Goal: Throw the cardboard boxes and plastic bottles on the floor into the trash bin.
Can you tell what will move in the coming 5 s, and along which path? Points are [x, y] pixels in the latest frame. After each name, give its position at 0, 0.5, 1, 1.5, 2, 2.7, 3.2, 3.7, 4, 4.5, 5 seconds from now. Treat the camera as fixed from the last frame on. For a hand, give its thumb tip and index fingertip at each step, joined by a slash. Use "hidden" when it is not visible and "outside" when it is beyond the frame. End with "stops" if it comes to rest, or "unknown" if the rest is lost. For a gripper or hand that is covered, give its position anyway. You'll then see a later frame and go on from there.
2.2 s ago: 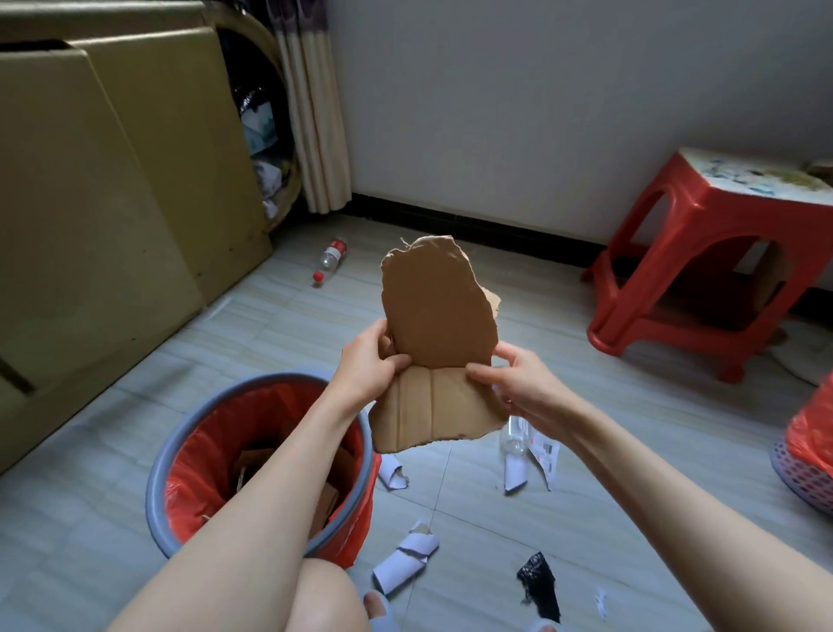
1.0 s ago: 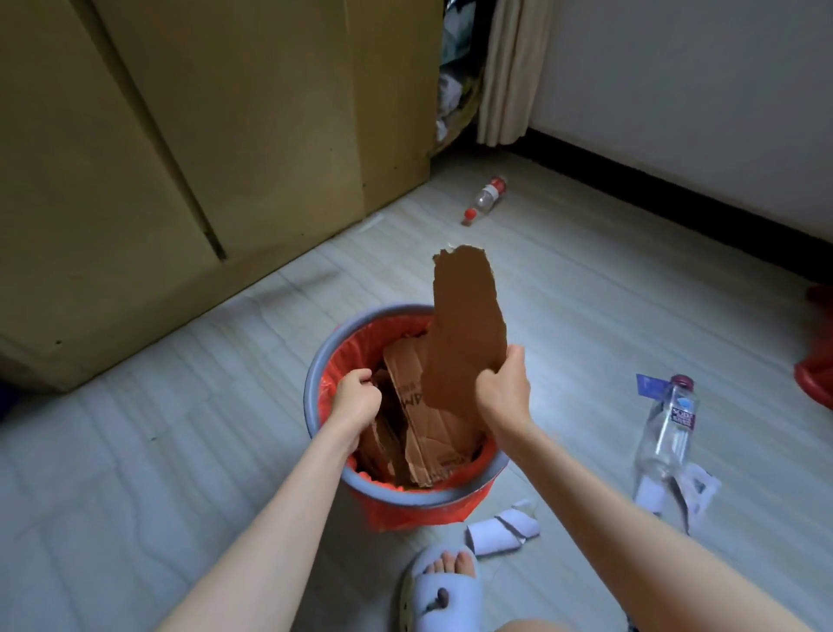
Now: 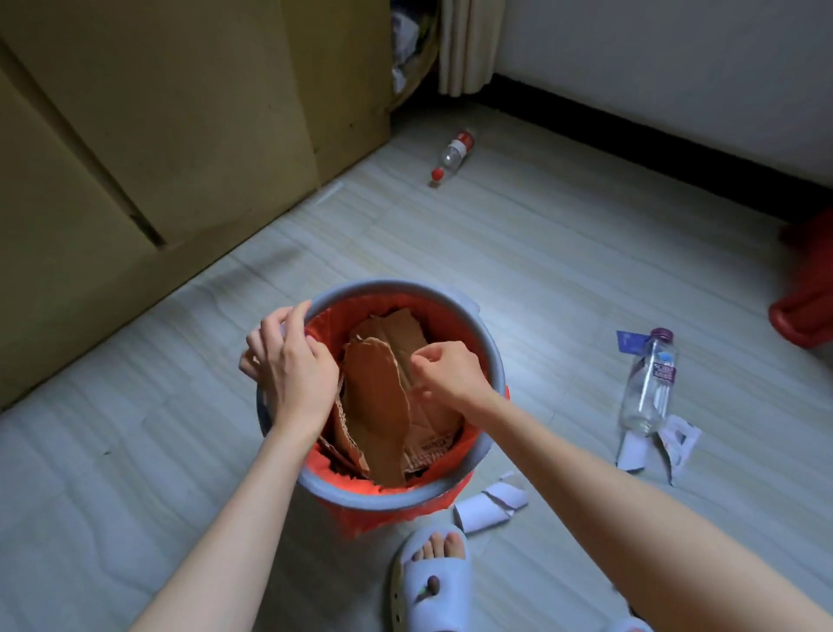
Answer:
torn white paper tube: [489, 507] [489, 507] [489, 507] [489, 507] [493, 513] [541, 510] [647, 418] [436, 341] [408, 446] stops
white paper tube with crumpled end: hidden [478, 356] [478, 356] [478, 356] [472, 356] [496, 426] [648, 354] [395, 412] [362, 412] stops
short white paper tube piece: [509, 414] [509, 414] [509, 414] [514, 393] hidden hidden hidden [380, 405] hidden hidden hidden
curled white paper tube piece: [634, 451] [634, 451] [634, 451] [646, 456] [520, 474] [575, 508] [679, 448] [493, 354] [468, 386] hidden hidden
left hand: [305, 345]/[305, 307] [603, 389]/[625, 367] [571, 408]/[578, 383] [514, 408]/[509, 399] [496, 382]/[501, 343] [521, 425]/[510, 408] [666, 373]/[647, 340] [394, 340]/[382, 331] [367, 342]/[369, 321] [462, 324]/[489, 300] [583, 394]/[581, 374]
right hand: [423, 363]/[417, 382] [691, 420]/[681, 425] [676, 398]/[708, 408] [632, 457]/[673, 461] [530, 476]/[519, 451] [568, 498]/[581, 487] [653, 444]/[671, 439] [476, 355]/[481, 341] [438, 330]/[460, 315] [602, 358]/[592, 351] [690, 396]/[709, 389]

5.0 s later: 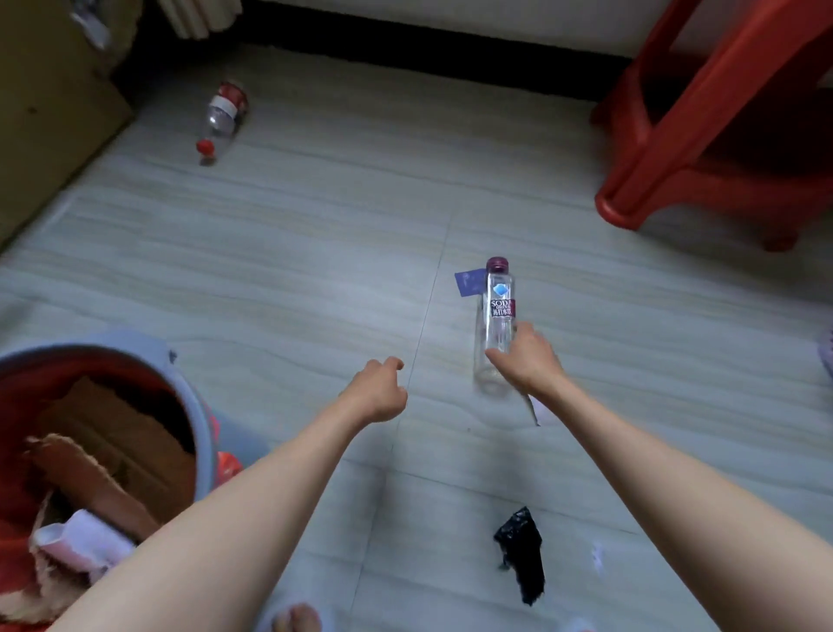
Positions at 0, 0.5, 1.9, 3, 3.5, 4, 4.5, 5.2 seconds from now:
clear soda bottle with purple cap: [497, 317] [499, 324] [141, 492] stops
black plastic scrap: [522, 552] [522, 552] [522, 552] [522, 561] [575, 574] [591, 459] [570, 414] [575, 399]
torn white barcode label: [540, 409] [540, 409] [540, 409] [540, 409] [540, 409] [544, 400] [500, 312] [515, 326]
purple card: [470, 281] [470, 281] [470, 281] [470, 281] [470, 281] [470, 281] [495, 291] [509, 307]
left hand: [394, 385]/[395, 359] [415, 419]/[419, 377] outside [470, 503]/[477, 483] [478, 485]/[484, 463] [556, 418]/[555, 370] [488, 294]/[482, 291] [502, 318]/[493, 318]
right hand: [492, 348]/[512, 330] [485, 352]/[523, 315] [231, 422]/[264, 384] [538, 550]/[532, 535] [603, 568]/[586, 549] [599, 444]/[599, 436] [575, 400]/[593, 356] [583, 387]/[579, 378]

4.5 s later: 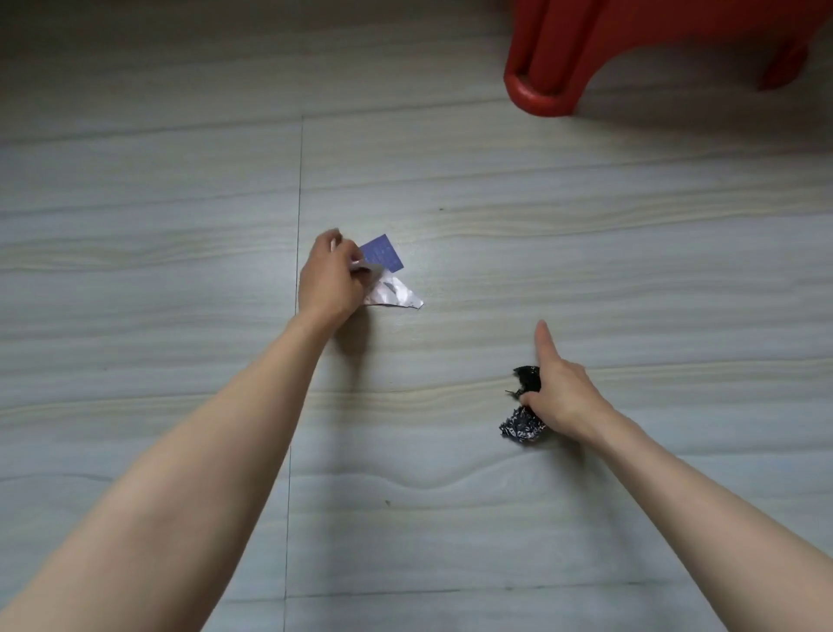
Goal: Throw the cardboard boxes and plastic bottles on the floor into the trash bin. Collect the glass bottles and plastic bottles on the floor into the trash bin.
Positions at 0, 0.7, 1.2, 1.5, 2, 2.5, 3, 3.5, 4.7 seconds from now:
black plastic scrap: [525, 407] [524, 390] outside outside outside outside hidden hidden hidden
torn white barcode label: [389, 289] [407, 314] [788, 103] outside outside outside hidden hidden hidden
purple card: [379, 255] [399, 281] [709, 77] outside hidden hidden hidden hidden hidden
left hand: [365, 268]/[357, 263] [389, 305]/[380, 305] [696, 142]/[697, 111] outside outside outside unknown
right hand: [524, 392]/[539, 315] [529, 379]/[523, 360] outside outside outside outside outside outside outside

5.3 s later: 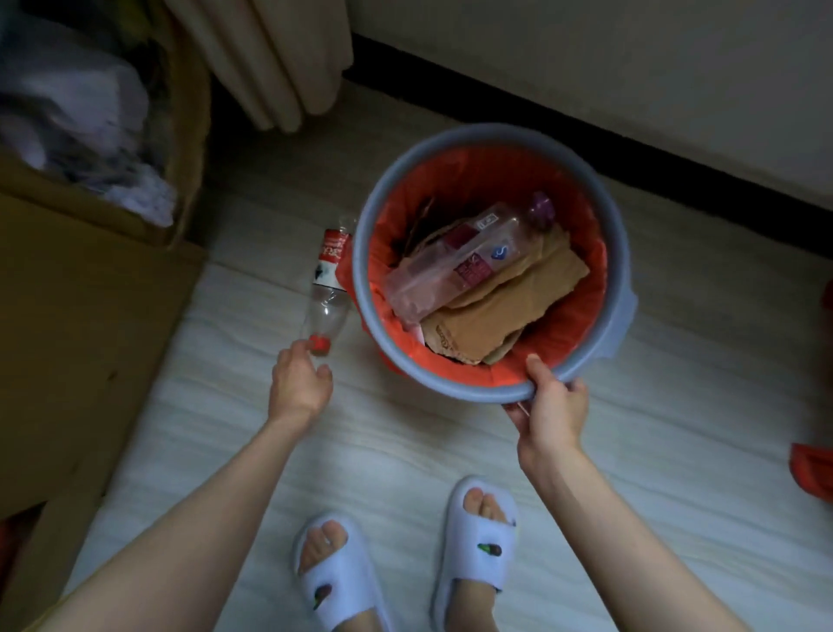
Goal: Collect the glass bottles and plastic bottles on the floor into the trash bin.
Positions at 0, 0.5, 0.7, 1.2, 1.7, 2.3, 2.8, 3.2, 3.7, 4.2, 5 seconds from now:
printed brown cardboard piece: [508, 306] [513, 298] [515, 295] [539, 297] [539, 297] [539, 297] [527, 372] [537, 581] hidden hidden hidden
plain torn cardboard piece: [501, 276] [504, 272] [508, 273] [514, 263] [514, 263] hidden hidden hidden hidden hidden hidden
gray trash bin with red liner: [492, 263] [488, 255] [492, 257] [503, 252] [503, 252] [509, 250] [479, 314] [328, 486] hidden hidden hidden
clear soda bottle with purple cap: [466, 261] [466, 256] [473, 259] [475, 251] [475, 251] [475, 251] [449, 306] [331, 395] hidden hidden hidden
plastic bottle with red cap and label: [332, 280] [334, 279] [347, 295] [282, 294] [440, 310] [514, 285] [496, 340] [452, 417] hidden hidden hidden
left hand: [320, 367]/[307, 346] [324, 334]/[314, 332] [353, 350]/[337, 343] [213, 357]/[203, 351] [426, 292]/[394, 275] [418, 312]/[424, 281] [352, 404]/[347, 364] [134, 608]/[113, 494] unknown
right hand: [525, 361]/[543, 366] [548, 333]/[533, 327] [544, 329]/[525, 328] [556, 373]/[559, 368] [573, 371]/[560, 366] [536, 350]/[531, 335] [537, 408]/[554, 401] [586, 549]/[598, 560] unknown

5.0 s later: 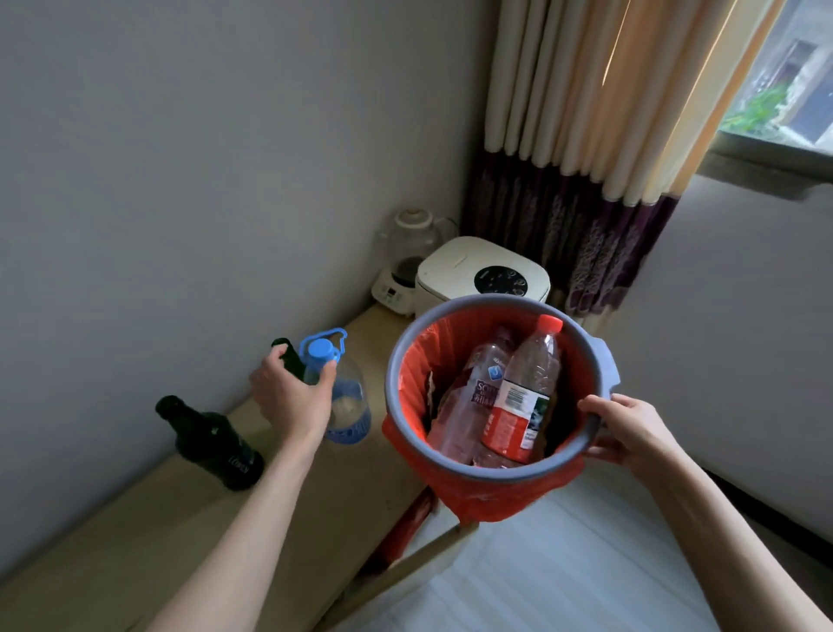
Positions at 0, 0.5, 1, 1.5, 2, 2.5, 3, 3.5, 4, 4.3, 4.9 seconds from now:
gray trash bin with red liner: [497, 394] [503, 390] [560, 407] [542, 435] [531, 415] [499, 406] [501, 414] [523, 396] [509, 389] [446, 352] [372, 376]
clear soda bottle with purple cap: [471, 397] [476, 398] [535, 418] [523, 441] [510, 465] [475, 452] [477, 463] hidden hidden hidden hidden
plastic bottle with red cap and label: [522, 397] [527, 398] [573, 400] [559, 424] [549, 413] [518, 407] [522, 417] [540, 397] [536, 393] [502, 307] [415, 404]
large plastic bottle with blue cap and label: [338, 391] [357, 329] [436, 333] [490, 379] [492, 362] [474, 353] [481, 365] [497, 348] [462, 342] [418, 319] [330, 316]
green glass beer bottle: [292, 365] [292, 365] [292, 365] [292, 365] [292, 365] [301, 390] [358, 358] [397, 305] [512, 279] [469, 293] [405, 373]
left hand: [331, 360]/[289, 350] [356, 281]/[327, 275] [429, 214]/[412, 214] [542, 306]/[498, 261] [368, 331]/[348, 300] [297, 346]/[269, 342] [340, 303]/[323, 302] [381, 199]/[369, 197] [516, 110]/[514, 125] [486, 125]/[487, 140] [427, 295]/[409, 258]
right hand: [578, 406]/[588, 408] [586, 411]/[595, 414] [632, 398]/[648, 415] [633, 424]/[651, 433] [616, 414]/[619, 418] [579, 418]/[591, 424] [579, 418]/[587, 420] [590, 408]/[604, 414] [586, 387]/[610, 391] [530, 350]/[538, 354] [448, 358]/[462, 363]

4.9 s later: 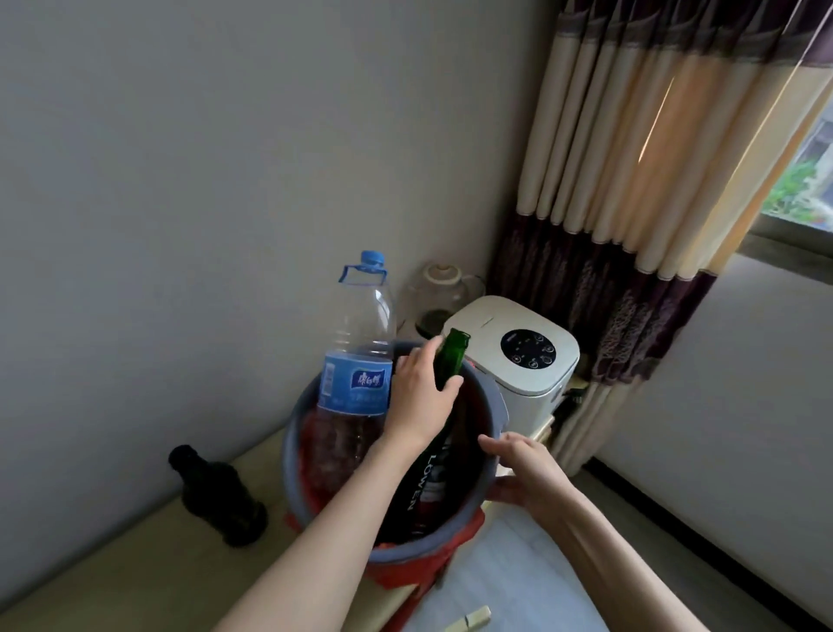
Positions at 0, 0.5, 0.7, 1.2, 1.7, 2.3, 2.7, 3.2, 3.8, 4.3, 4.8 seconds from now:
gray trash bin with red liner: [394, 456] [438, 444] [434, 439] [395, 442] [395, 442] [395, 442] [395, 442] [395, 442] [395, 442] [395, 442] [403, 447]
plastic bottle with red cap and label: [436, 489] [457, 481] [448, 476] [415, 475] [415, 475] [415, 475] [415, 475] hidden hidden hidden hidden
large plastic bottle with blue cap and label: [354, 381] [424, 369] [423, 372] [405, 367] stops
green glass beer bottle: [427, 450] [459, 431] [456, 428] [429, 428] [429, 428] [429, 428] [429, 428] [443, 373] [415, 419] stops
green glass beer bottle: [219, 496] [219, 496] [219, 496] [219, 496] [209, 505] [195, 323] [343, 371] [422, 401] [460, 411] [468, 428] [468, 428]
left hand: [456, 372]/[440, 332] [390, 369]/[403, 355] [315, 383]/[321, 360] [204, 461]/[132, 450] [191, 463]/[175, 462] [159, 201]/[145, 186] [344, 231]/[341, 215] [448, 289]/[442, 270] [488, 334]/[484, 308] [386, 400]/[371, 379] [321, 409]/[298, 392]
right hand: [475, 441]/[489, 448] [508, 453]/[514, 452] [497, 452]/[496, 453] [466, 451]/[467, 460] [464, 453]/[461, 460] [479, 436]/[483, 470] [514, 379]/[488, 390] [498, 337]/[462, 346] [483, 374]/[479, 360] [499, 356]/[506, 384] [493, 375]/[499, 411]

